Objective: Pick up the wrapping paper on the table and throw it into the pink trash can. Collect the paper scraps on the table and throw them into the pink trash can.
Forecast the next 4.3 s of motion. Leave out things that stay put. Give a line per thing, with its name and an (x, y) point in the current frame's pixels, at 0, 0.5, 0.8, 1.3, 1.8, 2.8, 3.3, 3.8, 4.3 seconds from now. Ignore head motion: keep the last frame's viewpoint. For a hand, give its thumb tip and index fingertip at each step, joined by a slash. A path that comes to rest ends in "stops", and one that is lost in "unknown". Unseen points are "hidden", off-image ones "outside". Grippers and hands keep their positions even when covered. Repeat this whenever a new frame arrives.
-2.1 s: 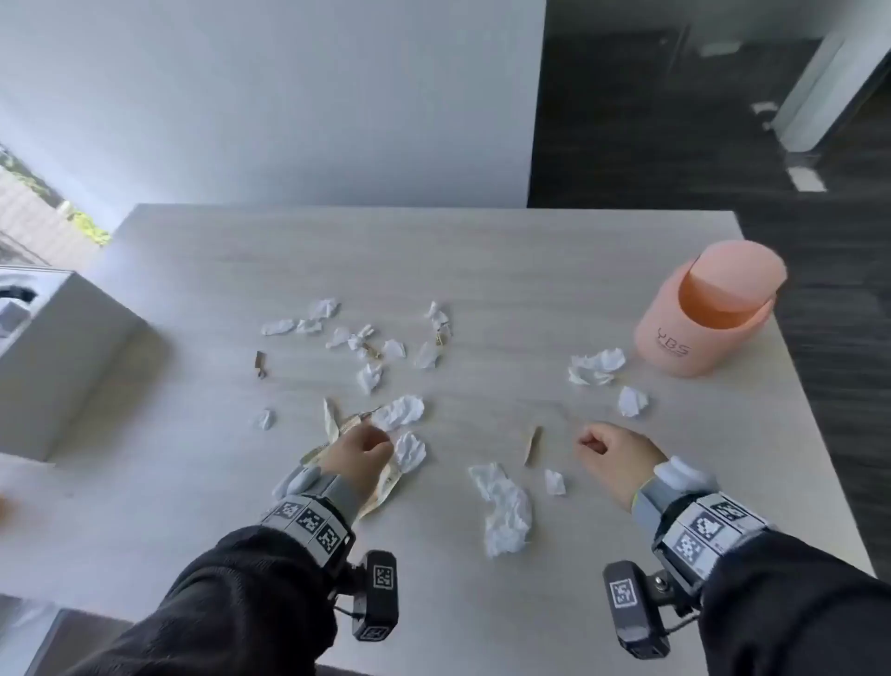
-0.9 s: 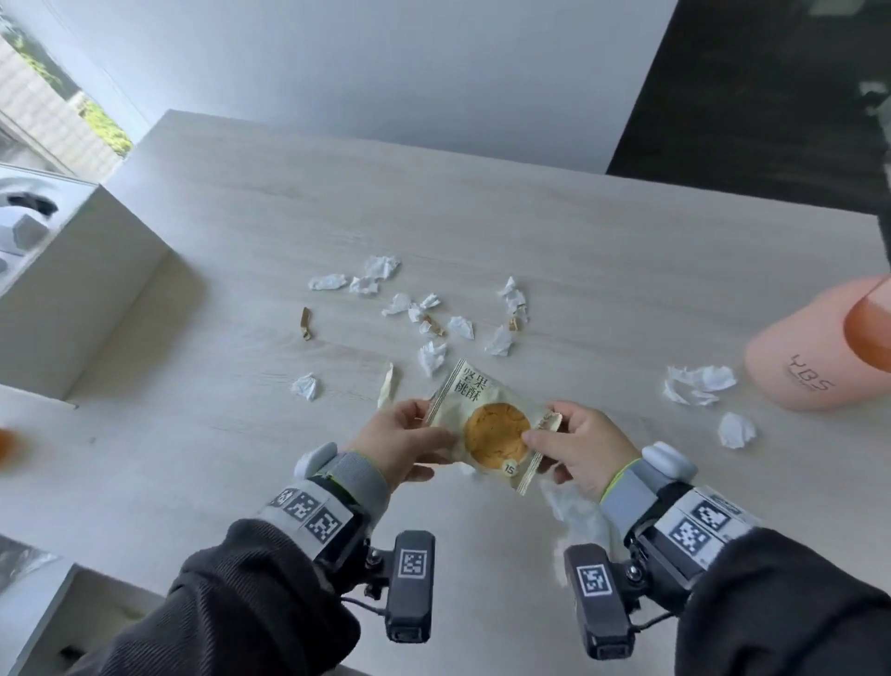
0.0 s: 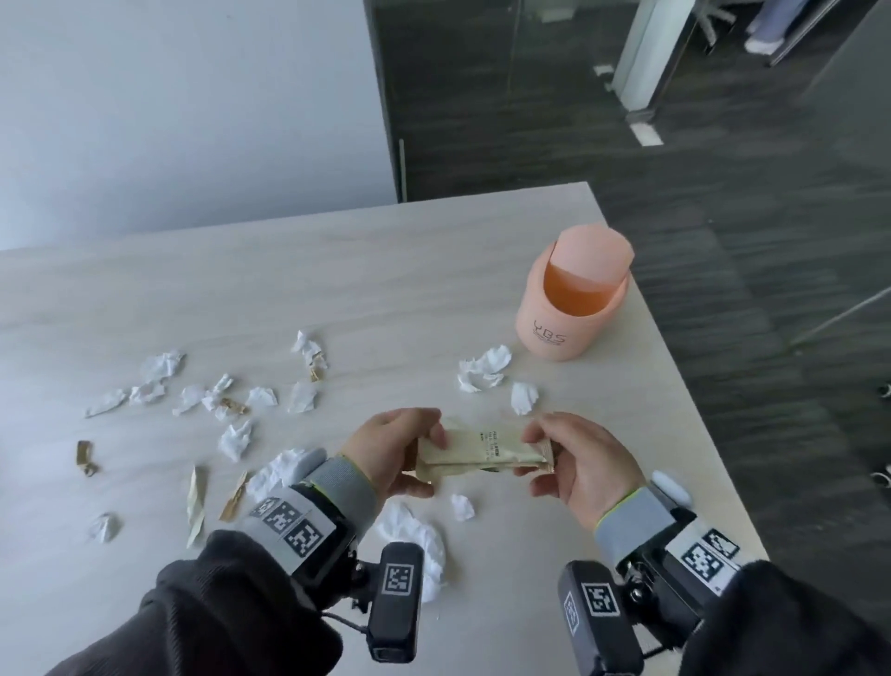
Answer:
cookie wrapper: (484, 450) (553, 385) (658, 266) (575, 306) (570, 297) (562, 279) stops
bunch of white tissue scraps: (484, 368) (484, 368) (484, 368) hidden hidden (465, 388) (459, 478) (486, 461) (501, 471)
twisted cream paper strip: (195, 505) (195, 505) (195, 505) (195, 505) (195, 505) (195, 505) (206, 485) (232, 481) (273, 510)
left hand: (440, 421)/(441, 443) (518, 389)/(515, 362) (539, 342)/(545, 310) (561, 349)/(558, 296) (553, 343)/(550, 287) (224, 506)/(219, 491) (205, 524)/(196, 496) (212, 495)/(213, 504) (256, 516)/(256, 507)
right hand: (535, 426)/(524, 434) (602, 376)/(595, 371) (727, 265)/(710, 252) (586, 309)/(573, 300) (573, 302)/(568, 312) (470, 406)/(465, 408) (449, 487)/(415, 468) (459, 467)/(450, 469) (463, 524)/(456, 527)

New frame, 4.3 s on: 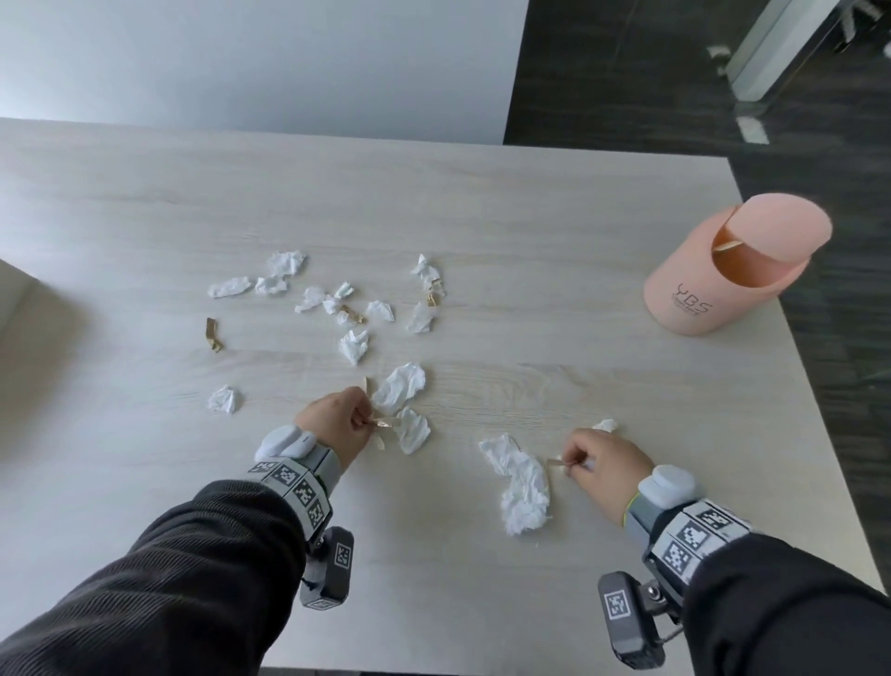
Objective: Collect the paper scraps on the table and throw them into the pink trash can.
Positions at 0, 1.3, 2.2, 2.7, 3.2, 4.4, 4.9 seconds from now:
bunch of white tissue scraps: (601, 429) (516, 495) (661, 366) (710, 341) (756, 263) (737, 276) hidden
twisted cream paper strip: (379, 421) (457, 449) hidden hidden hidden hidden hidden
oblong crumpled white tissue: (400, 386) (468, 424) hidden hidden hidden hidden hidden
left hand: (370, 421)/(369, 414) (445, 434)/(455, 434) (656, 363)/(674, 363) (699, 335)/(715, 323) (736, 272)/(758, 259) (707, 270)/(741, 271) (754, 274)/(741, 282)
right hand: (568, 469)/(569, 469) (535, 494)/(523, 490) (661, 370)/(662, 346) (706, 335)/(711, 316) (753, 272)/(769, 255) (766, 276)/(760, 286) (772, 300)/(764, 286)

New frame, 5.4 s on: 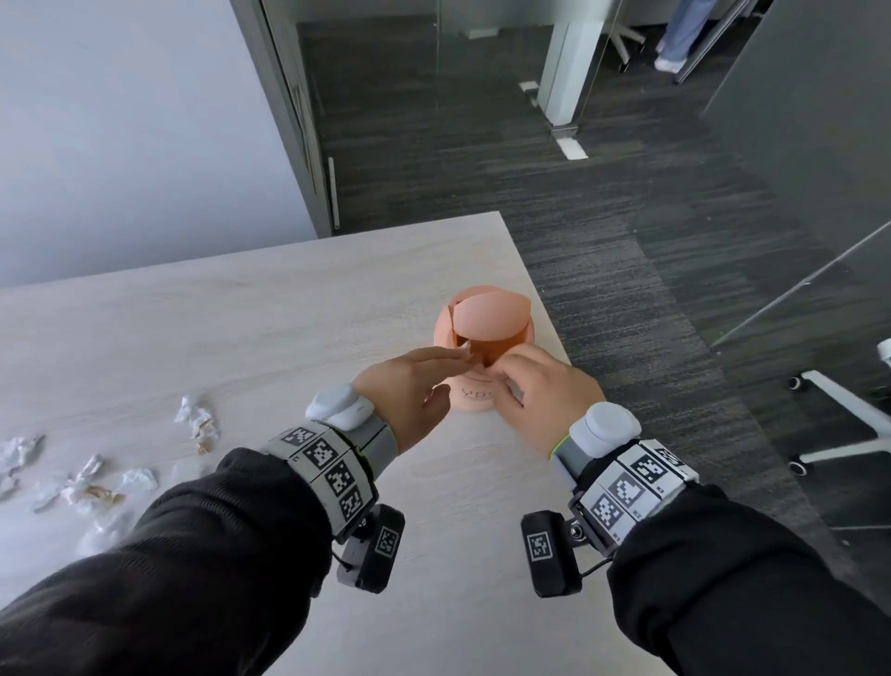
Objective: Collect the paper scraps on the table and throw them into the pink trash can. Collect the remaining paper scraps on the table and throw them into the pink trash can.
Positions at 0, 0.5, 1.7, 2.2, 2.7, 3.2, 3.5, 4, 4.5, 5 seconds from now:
bunch of white and brown paper scraps: (198, 422) (198, 422) (198, 422) (194, 424) (206, 456) (110, 503) (110, 520) (121, 496) (297, 443) (475, 396)
left hand: (442, 391)/(471, 371) (163, 542)/(181, 522) outside outside outside (31, 511)/(42, 494) (60, 518)/(77, 507) (83, 496)/(81, 501) (285, 447)/(288, 449) (460, 395)/(468, 386)
right hand: (500, 387)/(491, 380) (324, 480)/(313, 476) (112, 512)/(112, 517) (173, 441)/(147, 412) (183, 454)/(182, 459) (91, 514)/(88, 518) (91, 516)/(90, 519) (98, 504)/(109, 490) (299, 442)/(286, 442) (472, 393)/(472, 387)

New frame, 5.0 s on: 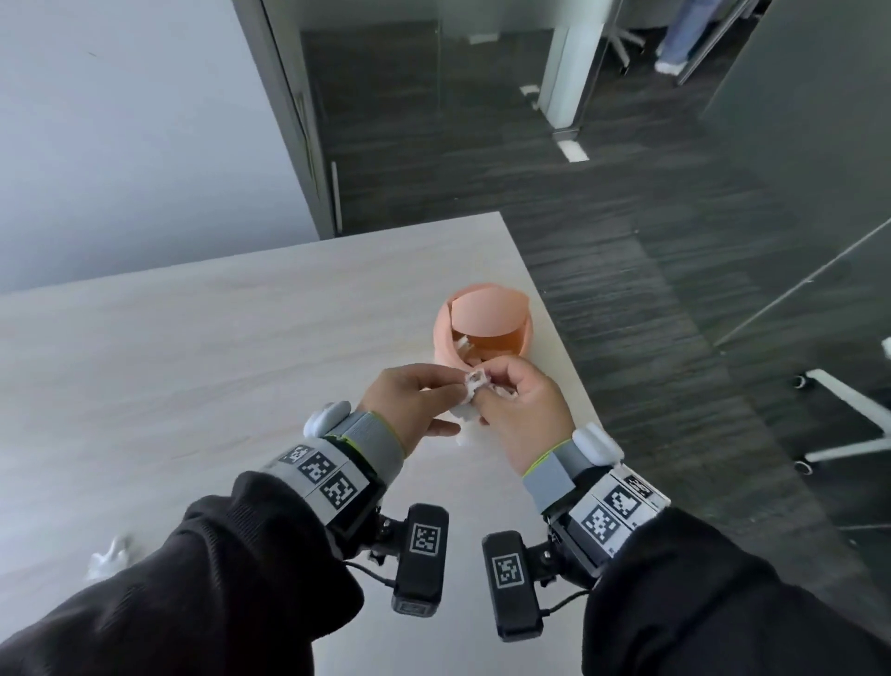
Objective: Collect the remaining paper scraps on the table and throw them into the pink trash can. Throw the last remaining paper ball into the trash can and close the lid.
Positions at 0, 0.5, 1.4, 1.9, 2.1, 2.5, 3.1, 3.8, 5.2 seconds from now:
bunch of white and brown paper scraps: (473, 392) (485, 353) (493, 357) (478, 355) (488, 361) (481, 366) (491, 360) stops
small white paper ball: (110, 559) (110, 559) (110, 559) (110, 559) (110, 559) (110, 559) (110, 559) (110, 559) (314, 471)
small crumpled white tissue: hidden (469, 455) (469, 455) (469, 455) (469, 455) (469, 455) (469, 455) (430, 476) (304, 473)
left hand: (458, 390)/(467, 381) (467, 338)/(444, 298) (462, 342)/(445, 312) (468, 347)/(449, 317) (471, 345)/(448, 318) (467, 349)/(451, 320) (438, 359)/(429, 336) (167, 537)/(177, 526) (302, 482)/(294, 475)
right hand: (470, 387)/(470, 382) (492, 355)/(492, 356) (524, 352)/(527, 328) (483, 364)/(486, 359) (500, 367)/(495, 358) (483, 399)/(477, 375) (496, 396)/(488, 393) (436, 474)/(430, 476) (305, 478)/(289, 461)

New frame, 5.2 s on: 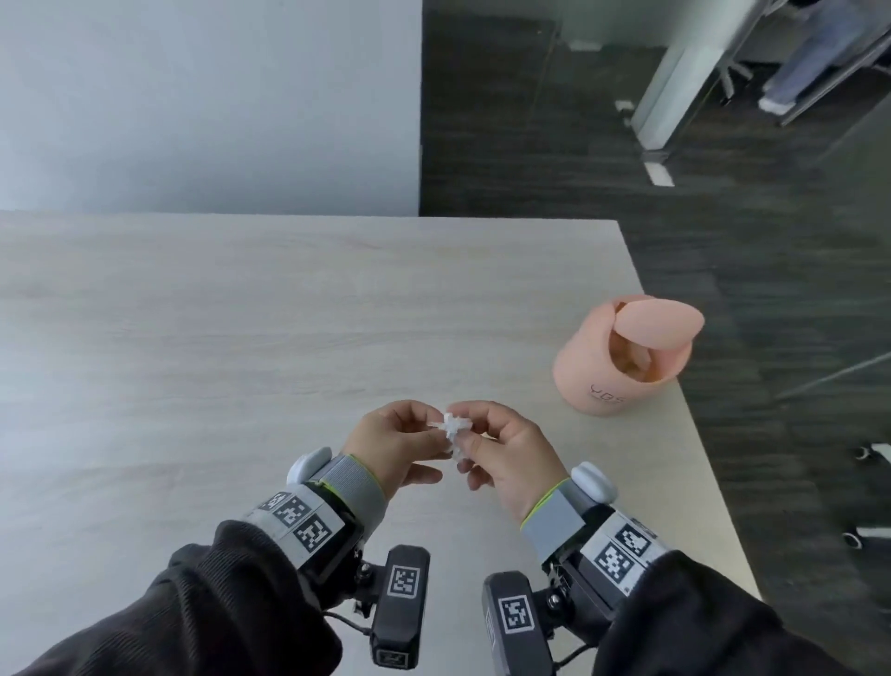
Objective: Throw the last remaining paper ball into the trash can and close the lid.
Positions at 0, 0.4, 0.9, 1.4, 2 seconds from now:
small white paper ball: (455, 431) (673, 379) (646, 365) (655, 363) hidden
small crumpled white tissue: (455, 431) (674, 379) (648, 365) hidden hidden
left hand: (447, 439)/(444, 431) (566, 412)/(571, 417) (604, 358)/(605, 345) (616, 343)/(614, 305) (604, 372)/(596, 340)
right hand: (456, 435)/(448, 416) (671, 383)/(662, 370) (647, 371)/(639, 380) (651, 392)/(635, 374) (633, 439)/(614, 402)

